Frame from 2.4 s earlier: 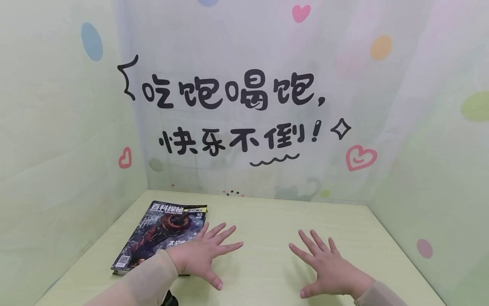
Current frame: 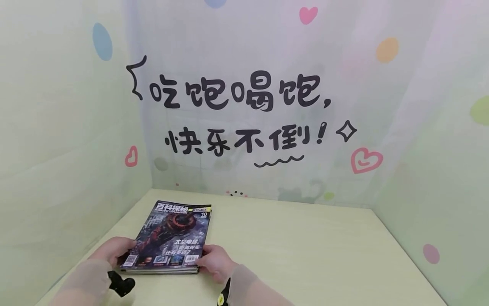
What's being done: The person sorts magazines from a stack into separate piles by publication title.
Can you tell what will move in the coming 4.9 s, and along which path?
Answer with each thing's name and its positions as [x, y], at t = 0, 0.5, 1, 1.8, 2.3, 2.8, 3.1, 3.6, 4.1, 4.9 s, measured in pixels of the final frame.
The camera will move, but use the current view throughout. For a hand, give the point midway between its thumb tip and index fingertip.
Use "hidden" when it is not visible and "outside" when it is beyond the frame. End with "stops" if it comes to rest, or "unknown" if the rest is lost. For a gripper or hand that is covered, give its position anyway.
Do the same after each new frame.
dark science magazine: [171, 235] [190, 232] [221, 228] [251, 224] [261, 222] [264, 220] [264, 220] [265, 219] [265, 221] [265, 231]
stack of magazines: [170, 238] [189, 236] [220, 232] [251, 227] [262, 223] [269, 222] stops
right hand: [188, 254] [213, 250] [243, 246] [272, 242] [282, 240] [285, 237] [285, 231] [285, 231] [285, 233] [287, 246]

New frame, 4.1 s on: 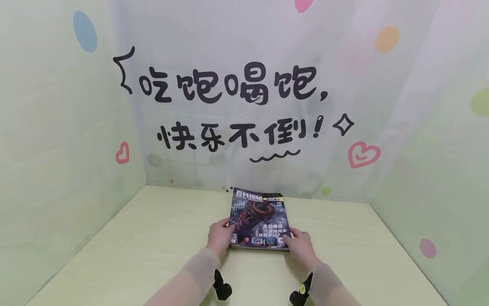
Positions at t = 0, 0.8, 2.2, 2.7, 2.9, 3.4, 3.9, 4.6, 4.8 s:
dark science magazine: [259, 218] [259, 229] [298, 221] [322, 223] [326, 226] stops
left hand: [223, 221] [220, 236] [260, 236] [290, 241] [297, 244] [303, 250] [297, 252] [244, 225] [230, 224]
right hand: [279, 231] [282, 245] [322, 243] [349, 246] [354, 247] [351, 247] [351, 242] [302, 232] [291, 233]

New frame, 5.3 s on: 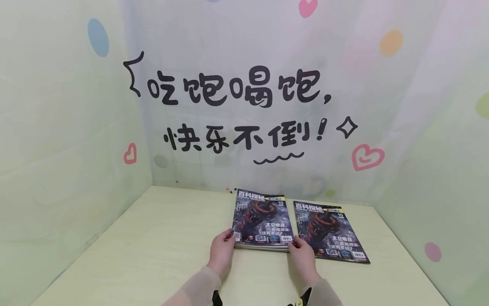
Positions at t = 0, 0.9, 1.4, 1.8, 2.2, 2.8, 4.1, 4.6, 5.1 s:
dark science magazine: [262, 219] [261, 222] [260, 225] [260, 227] [260, 229] [259, 229] [295, 226] [321, 232] [331, 240]
left hand: [225, 231] [225, 236] [222, 239] [223, 240] [223, 241] [223, 240] [261, 237] [288, 244] [298, 252]
right hand: [285, 239] [284, 241] [284, 247] [284, 247] [282, 246] [280, 247] [321, 246] [349, 251] [358, 257]

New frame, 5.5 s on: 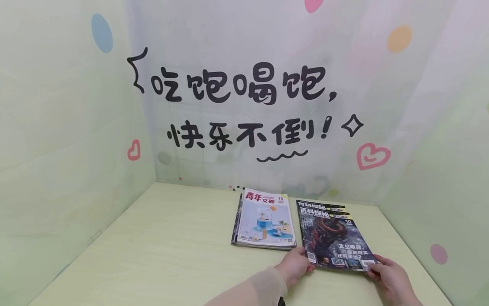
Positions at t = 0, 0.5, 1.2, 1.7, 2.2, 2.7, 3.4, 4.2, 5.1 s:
left hand: [302, 257] [304, 260] [296, 257] [269, 242] [235, 229] [231, 233] [232, 234] [232, 237] [230, 239]
right hand: [361, 258] [361, 260] [359, 253] [322, 239] [294, 236] [286, 240] [284, 240] stops

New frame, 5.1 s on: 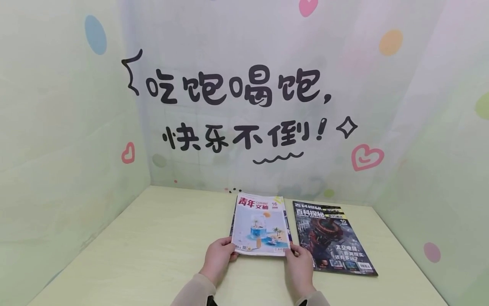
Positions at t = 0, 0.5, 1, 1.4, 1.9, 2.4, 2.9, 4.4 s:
white magazine with red title: [260, 224] [259, 235] [259, 235] [259, 234] [258, 234] [255, 228] [235, 218] [198, 217]
left hand: [227, 241] [225, 251] [223, 251] [223, 249] [224, 248] [220, 245] [199, 233] [157, 230]
right hand: [281, 245] [280, 255] [280, 253] [279, 254] [279, 255] [276, 251] [252, 236] [202, 238]

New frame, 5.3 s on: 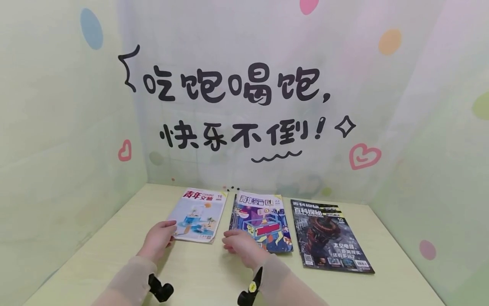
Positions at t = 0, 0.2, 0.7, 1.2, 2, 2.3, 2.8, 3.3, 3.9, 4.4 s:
left hand: [169, 224] [184, 225] [214, 232] [225, 238] [227, 240] [226, 242] stops
right hand: [216, 237] [231, 236] [265, 233] [287, 237] [282, 243] [281, 246] [279, 247] stops

